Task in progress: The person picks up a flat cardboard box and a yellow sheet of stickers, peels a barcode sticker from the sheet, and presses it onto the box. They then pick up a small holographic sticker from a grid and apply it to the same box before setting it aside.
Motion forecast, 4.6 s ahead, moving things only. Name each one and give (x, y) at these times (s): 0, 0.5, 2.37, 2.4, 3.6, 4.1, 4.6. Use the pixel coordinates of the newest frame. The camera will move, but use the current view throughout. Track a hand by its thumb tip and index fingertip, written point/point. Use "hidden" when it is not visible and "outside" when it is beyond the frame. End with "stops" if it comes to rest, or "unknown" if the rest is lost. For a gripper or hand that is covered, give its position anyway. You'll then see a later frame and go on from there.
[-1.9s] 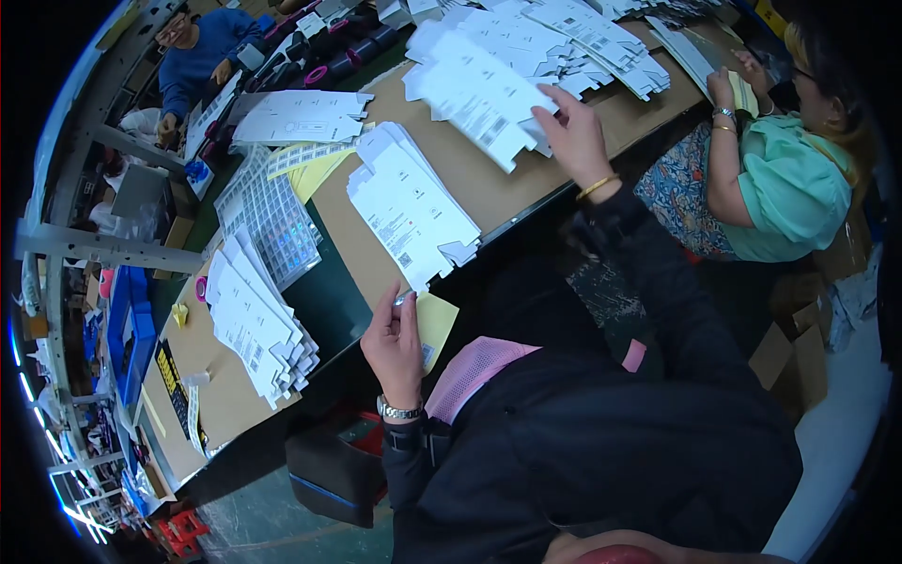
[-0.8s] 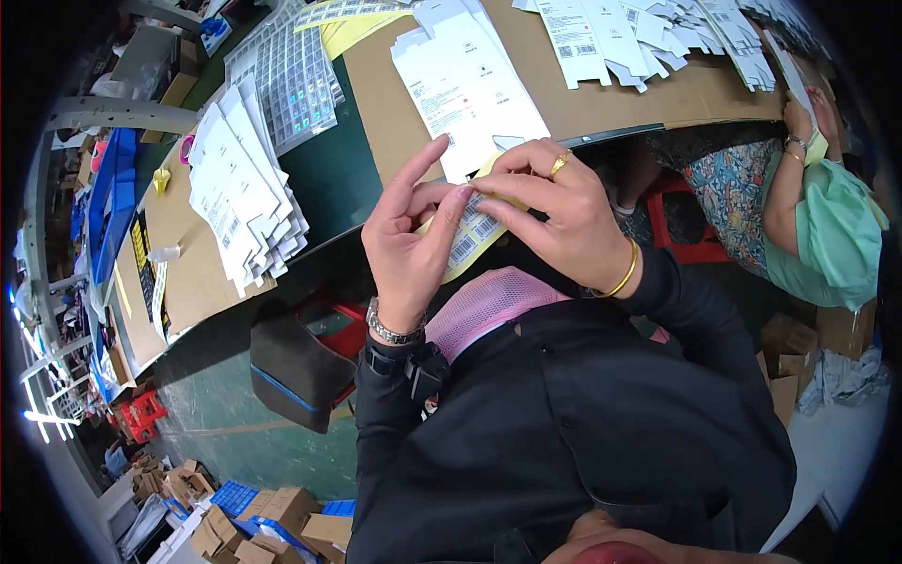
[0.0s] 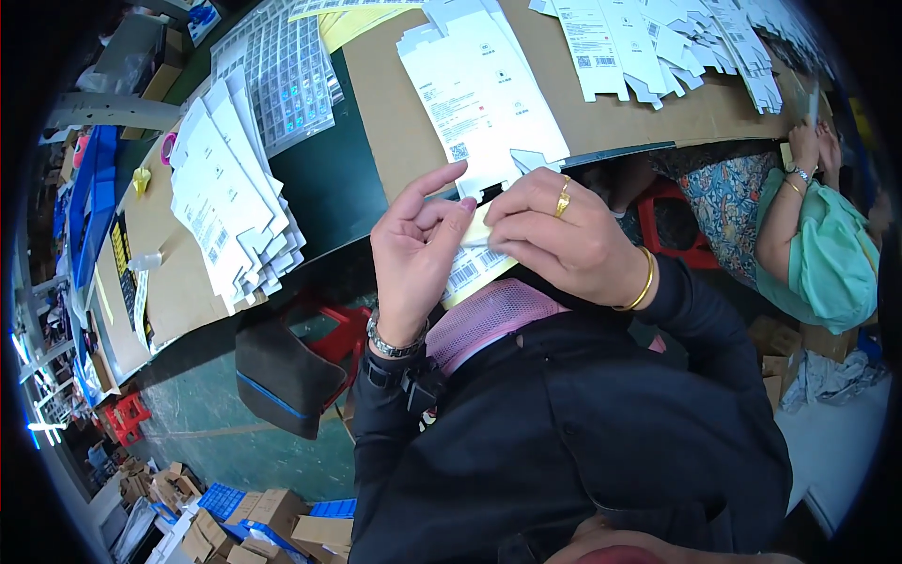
yellow barcode sticker sheet: (476, 257) (483, 221) (487, 219) (487, 219) (489, 216) (478, 222) (487, 223)
small barcode sticker: (489, 243) (485, 138) (484, 147) (484, 147) hidden (478, 138) (473, 143)
right hand: (508, 243)/(505, 232) (500, 134)/(505, 127) (499, 140)/(503, 134) (499, 140)/(503, 134) (491, 139)/(501, 109) (525, 114)/(534, 83) (531, 149)/(544, 111)

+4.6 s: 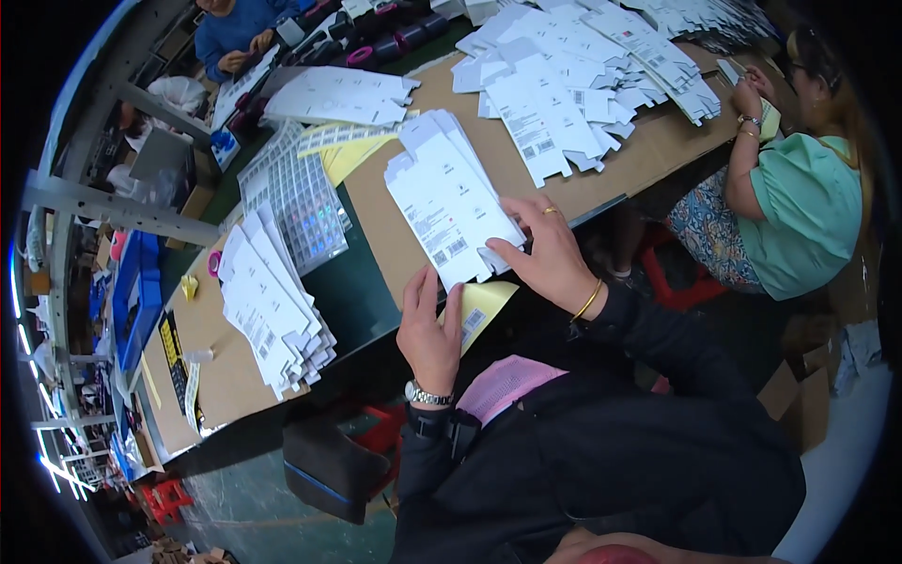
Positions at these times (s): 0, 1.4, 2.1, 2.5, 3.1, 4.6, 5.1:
yellow barcode sticker sheet: (479, 310) (488, 312) (472, 327) (471, 324) (472, 328) (487, 300) (488, 299)
flat white cardboard box: (451, 204) (534, 134) stops
small barcode sticker: (457, 247) (548, 150) stops
small barcode sticker: hidden (492, 318) (483, 328) (481, 323) (481, 323) (465, 245) (463, 245)
left hand: (459, 288)/(435, 265) (452, 303)/(439, 275) (469, 313)/(442, 263) (469, 309)/(441, 262) (467, 303)/(463, 280) (467, 291)/(464, 277) unknown
right hand: (501, 242)/(505, 208) (520, 252)/(505, 222) (505, 318)/(494, 302) (502, 316)/(492, 302) (500, 322)/(500, 313) (478, 238)/(481, 233) (477, 239)/(479, 234)

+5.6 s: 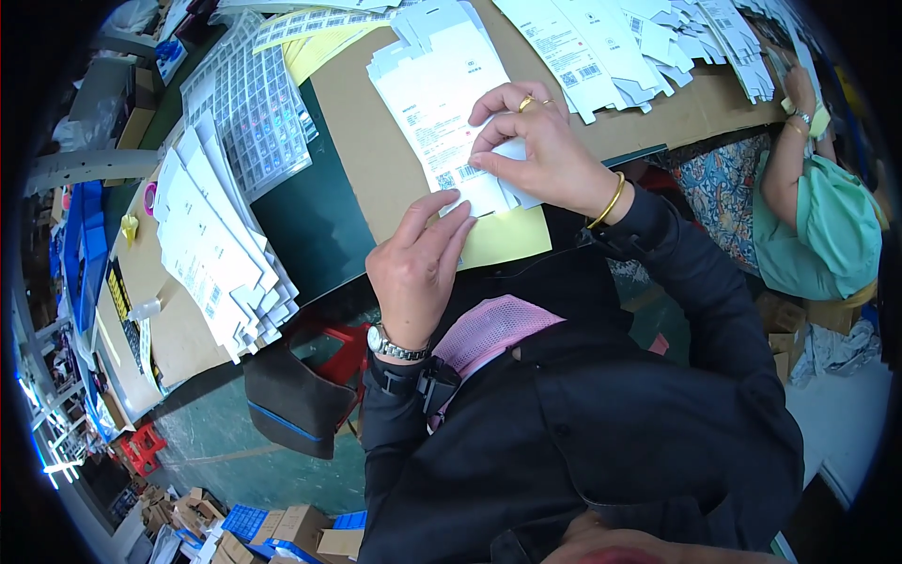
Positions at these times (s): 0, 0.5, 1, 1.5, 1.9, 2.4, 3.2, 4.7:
yellow barcode sticker sheet: (495, 240) (496, 239) (488, 245) (491, 240) (489, 240) (485, 242) (488, 251) (481, 226)
flat white cardboard box: (447, 124) (447, 124) (447, 124) (447, 124) (449, 119) (465, 99) (577, 60) (577, 60)
small barcode sticker: (467, 171) (466, 169) (466, 169) (466, 169) (462, 168) (479, 157) (584, 95) (584, 95)
small barcode sticker: hidden hidden hidden hidden hidden hidden (456, 259) (511, 144)
right hand: (482, 163)/(487, 155) (466, 160)/(478, 130) (529, 156)/(538, 118) (522, 168)/(532, 132) (521, 169)/(532, 131) (548, 134)/(542, 127) (537, 207)/(538, 160) (533, 151)/(530, 140)

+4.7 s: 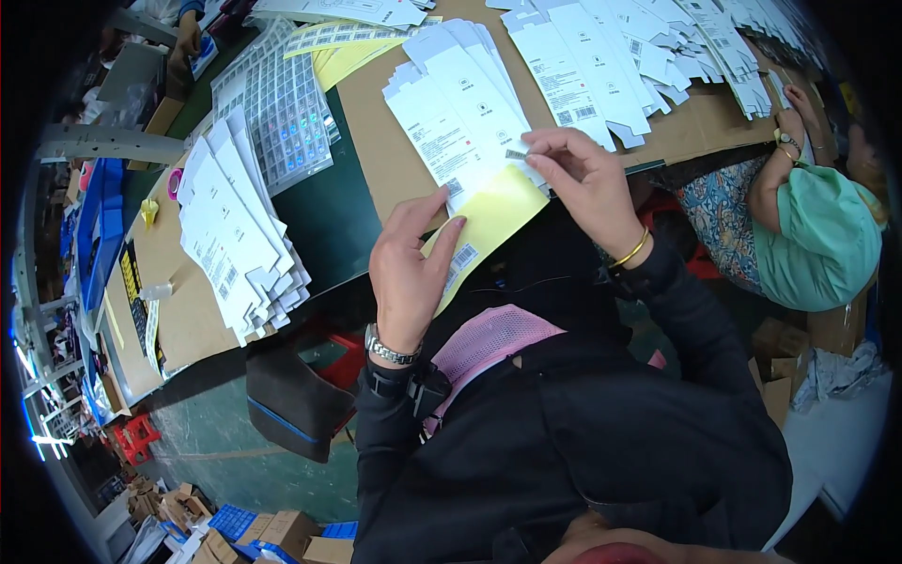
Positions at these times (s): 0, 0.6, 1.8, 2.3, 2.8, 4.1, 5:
yellow barcode sticker sheet: (486, 230) (494, 346) (497, 239) (500, 240) (500, 240) (480, 246) (484, 252)
flat white cardboard box: (454, 127) (454, 127) (454, 127) (454, 127) (454, 127) (454, 127) (498, 95)
small barcode sticker: (516, 155) (495, 162) (466, 181) (466, 184) (465, 183) (465, 181) (515, 141)
left hand: (456, 223)/(442, 197) (497, 337)/(486, 327) (471, 242)/(469, 221) (470, 240)/(469, 221) (469, 241)/(468, 222) (455, 232)/(442, 203) (445, 235)/(436, 207)
right hand: (536, 162)/(533, 152) (521, 157)/(520, 151) (480, 178)/(484, 173) (480, 178)/(486, 174) (477, 177)/(485, 174) (521, 161)/(527, 133) (581, 150)/(581, 120)

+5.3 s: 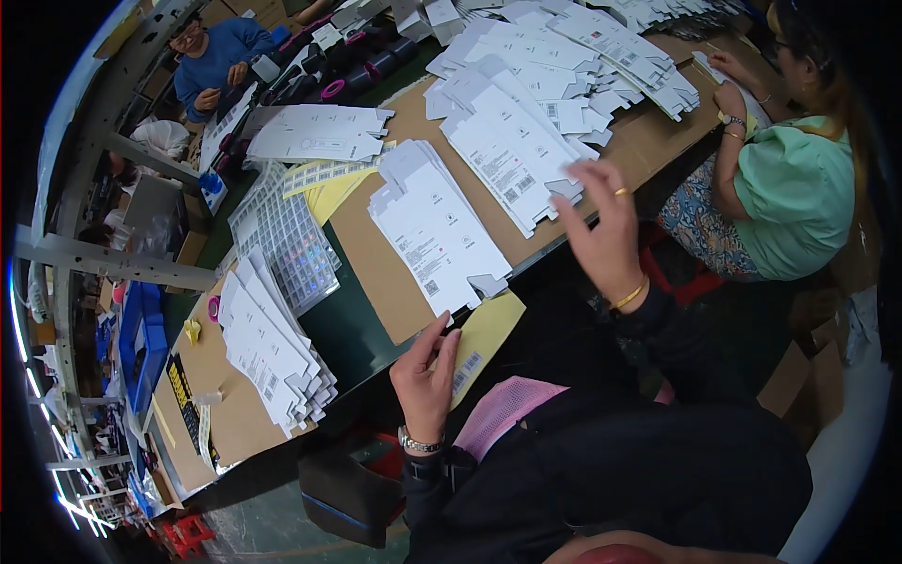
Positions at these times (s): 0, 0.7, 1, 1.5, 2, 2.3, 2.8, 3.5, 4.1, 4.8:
small barcode sticker: (472, 362) (482, 376) (478, 355) (482, 354) (478, 348) (476, 345) (476, 342) hidden hidden hidden
left hand: (451, 336)/(437, 313) (470, 351)/(458, 317) (464, 331)/(457, 296) (476, 338)/(464, 295) (469, 326)/(448, 283) (465, 322)/(449, 286) (465, 320)/(451, 290) (465, 324)/(452, 298) stops
right hand: (560, 197)/(573, 159) (509, 324)/(486, 291) (505, 300)/(482, 265) (508, 294)/(489, 266) (495, 337)/(482, 323) (497, 336)/(487, 326) (495, 337)/(488, 327) (500, 338)/(498, 334) (500, 342)/(499, 338) (497, 344)/(493, 337)

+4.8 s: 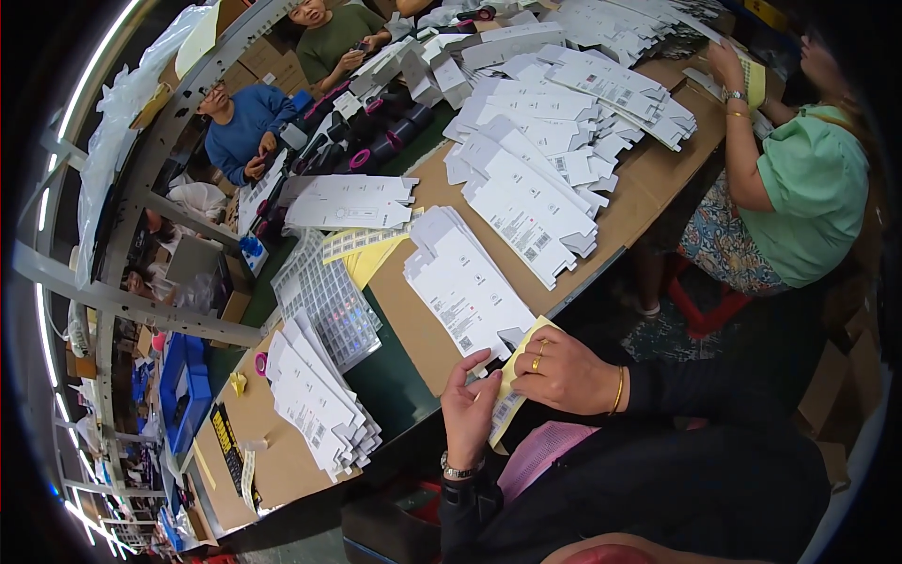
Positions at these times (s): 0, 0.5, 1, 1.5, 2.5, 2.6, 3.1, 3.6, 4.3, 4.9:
yellow barcode sticker sheet: (512, 381) (511, 379) (512, 382) (513, 380) (517, 380) (513, 380) (513, 392) (513, 406) (502, 397) (521, 399)
small barcode sticker: hidden hidden hidden hidden hidden hidden hidden (508, 393) (304, 269) (412, 330)
left hand: (498, 375)/(487, 353) (498, 373)/(487, 353) (498, 373)/(488, 352) (498, 373)/(487, 352) (499, 375)/(492, 356) (499, 375)/(493, 357) (504, 379)/(506, 366) (506, 383)/(508, 371) (474, 390)/(473, 377) (499, 385)/(499, 371)
right hand: (527, 391)/(523, 385) (527, 390)/(524, 384) (528, 390)/(532, 385) (527, 391)/(531, 385) (531, 402)/(533, 393) (530, 404)/(532, 396) (528, 398)/(529, 392) (519, 387)/(521, 381) (323, 264)/(330, 253) (427, 318)/(431, 308)

